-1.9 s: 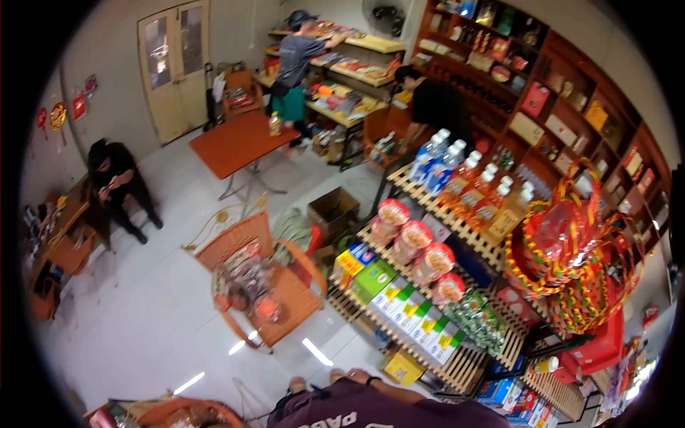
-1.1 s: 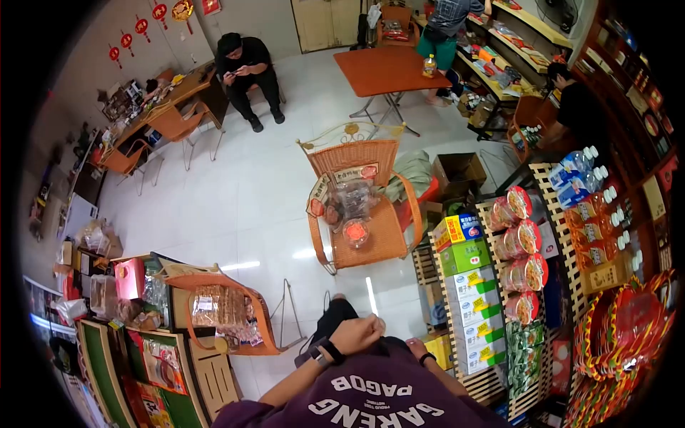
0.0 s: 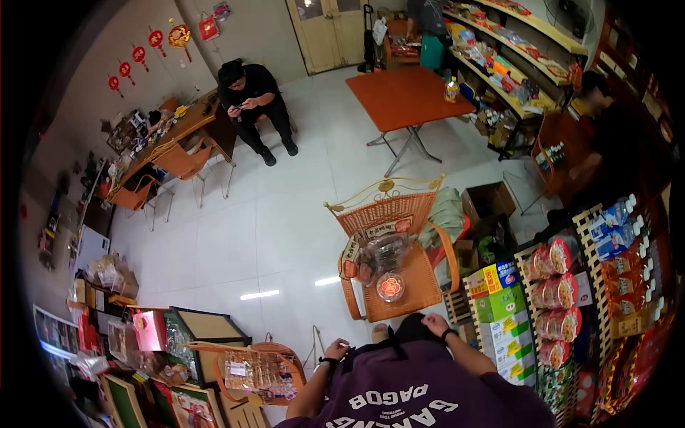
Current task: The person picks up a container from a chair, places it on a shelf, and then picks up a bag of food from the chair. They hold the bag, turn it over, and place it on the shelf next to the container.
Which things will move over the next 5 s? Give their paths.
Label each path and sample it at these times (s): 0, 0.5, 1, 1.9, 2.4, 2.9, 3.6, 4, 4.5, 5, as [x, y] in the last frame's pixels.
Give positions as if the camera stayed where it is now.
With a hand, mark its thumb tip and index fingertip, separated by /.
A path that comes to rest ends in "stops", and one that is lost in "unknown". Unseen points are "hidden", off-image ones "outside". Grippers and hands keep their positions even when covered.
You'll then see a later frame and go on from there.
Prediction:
round clear candy container with red label: [391, 287] [391, 287] [390, 286] [386, 282] [380, 286] [379, 307] [381, 413] outside outside outside
left hand: [349, 344]/[348, 342] [354, 340]/[353, 341] [390, 307]/[391, 306] [399, 344]/[400, 344] [395, 365]/[397, 364] [380, 378]/[379, 378] [374, 425]/[378, 417] outside outside outside
right hand: [422, 318]/[425, 318] [398, 297]/[400, 294] [396, 287]/[405, 281] [386, 275]/[397, 276] [383, 281]/[392, 276] [380, 302]/[383, 301] [359, 401]/[365, 404] outside outside outside

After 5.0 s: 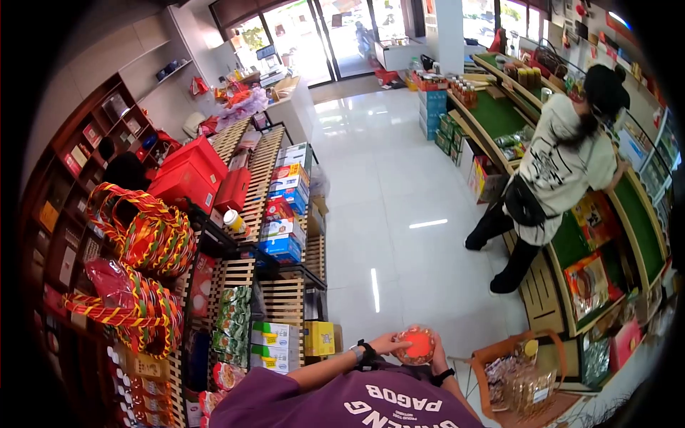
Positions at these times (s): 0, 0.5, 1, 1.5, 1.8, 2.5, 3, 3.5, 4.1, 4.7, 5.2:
round clear candy container with red label: [416, 345] [412, 334] [392, 294] [360, 270] [345, 267] [339, 220] [341, 211] [317, 192] [311, 182] [289, 148] [250, 124]
left hand: [411, 341]/[405, 337] [406, 329]/[402, 331] [383, 284]/[381, 289] [348, 268]/[353, 267] [328, 259]/[333, 268] [328, 208]/[323, 220] [327, 198]/[326, 210] [302, 182]/[300, 191] [297, 170]/[297, 181] [280, 139]/[279, 147] [257, 113]/[240, 115]
right hand: [438, 331]/[422, 330] [430, 314]/[416, 316] [404, 273]/[393, 280] [369, 250]/[363, 257] [349, 248]/[345, 256] [333, 196]/[337, 200] [334, 189]/[337, 196] [311, 174]/[316, 180] [311, 170]/[313, 172] [285, 133]/[283, 136] [258, 106]/[246, 103]

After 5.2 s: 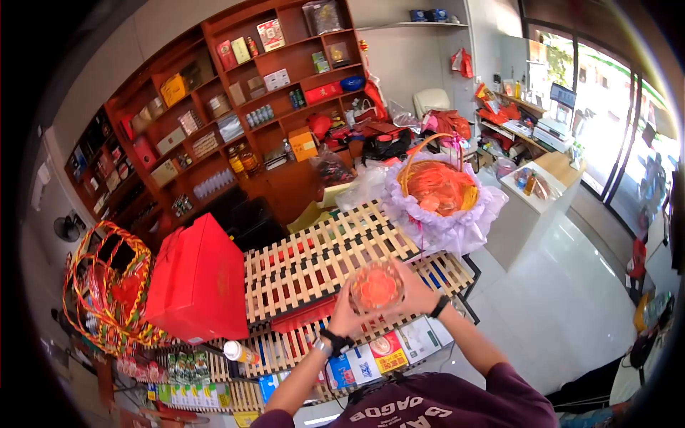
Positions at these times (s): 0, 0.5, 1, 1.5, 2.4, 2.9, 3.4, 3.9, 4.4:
round clear candy container with red label: [377, 288] [375, 256] [381, 234] stops
left hand: [379, 313]/[356, 273] [380, 274]/[356, 249] [386, 250]/[364, 225] [386, 246]/[363, 222] [366, 346]/[360, 337] outside outside outside outside
right hand: [388, 312]/[395, 255] [393, 268]/[389, 244] [395, 256]/[394, 236] [394, 254]/[395, 236] [373, 344]/[372, 338] [327, 384]/[328, 386] [332, 412]/[337, 410] outside outside

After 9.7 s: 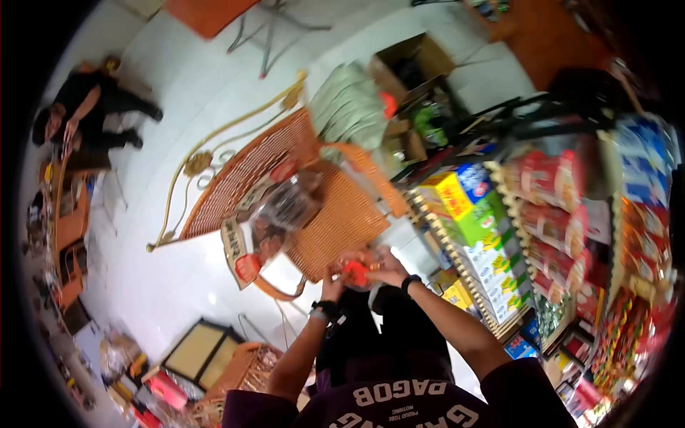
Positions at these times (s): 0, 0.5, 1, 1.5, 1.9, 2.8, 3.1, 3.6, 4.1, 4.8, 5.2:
round clear candy container with red label: [355, 271] [466, 366] [456, 408] [463, 411] [499, 404] [476, 419] [478, 425] [479, 419] [500, 417] outside outside
left hand: [349, 269]/[338, 263] [461, 360]/[464, 340] [467, 406]/[469, 397] [471, 404]/[472, 397] [504, 402]/[504, 395] [483, 416]/[480, 406] [484, 420]/[483, 410] [486, 418]/[484, 411] [506, 415]/[506, 407] [513, 427]/[513, 422] outside/[514, 427]
right hand: [368, 273]/[377, 252] [475, 384]/[480, 368] [456, 423]/[455, 406] [467, 423]/[461, 415] [502, 414]/[497, 406] outside outside [476, 427]/[475, 422] [500, 426]/[496, 422] outside outside

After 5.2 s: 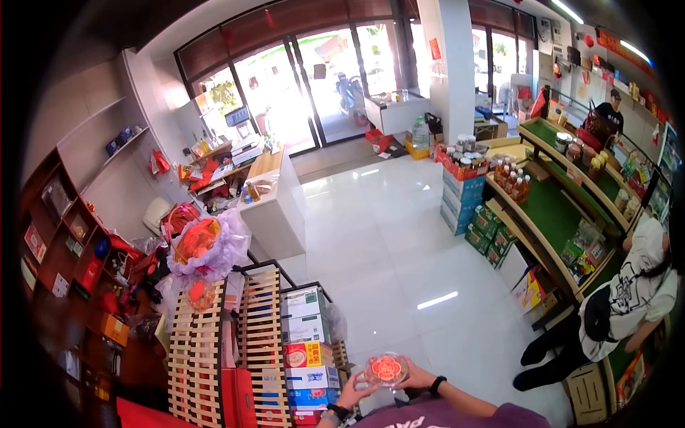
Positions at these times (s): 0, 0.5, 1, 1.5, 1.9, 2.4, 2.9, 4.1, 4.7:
round clear candy container with red label: [386, 370] [374, 325] [318, 324] [287, 345] [235, 324] [192, 282] stops
left hand: [375, 387]/[364, 369] [385, 342]/[359, 320] [337, 340]/[304, 325] [298, 348]/[273, 350] [252, 330]/[225, 340] [205, 279]/[183, 283] [205, 284]/[185, 289] [286, 322]/[274, 325] [292, 308]/[281, 311]
right hand: [394, 385]/[397, 353] [389, 336]/[383, 305] [337, 326]/[319, 300] [301, 343]/[287, 328] [247, 316]/[229, 304] [201, 277]/[195, 263] [207, 261]/[202, 264] [247, 168]/[244, 171] [259, 153]/[256, 155]

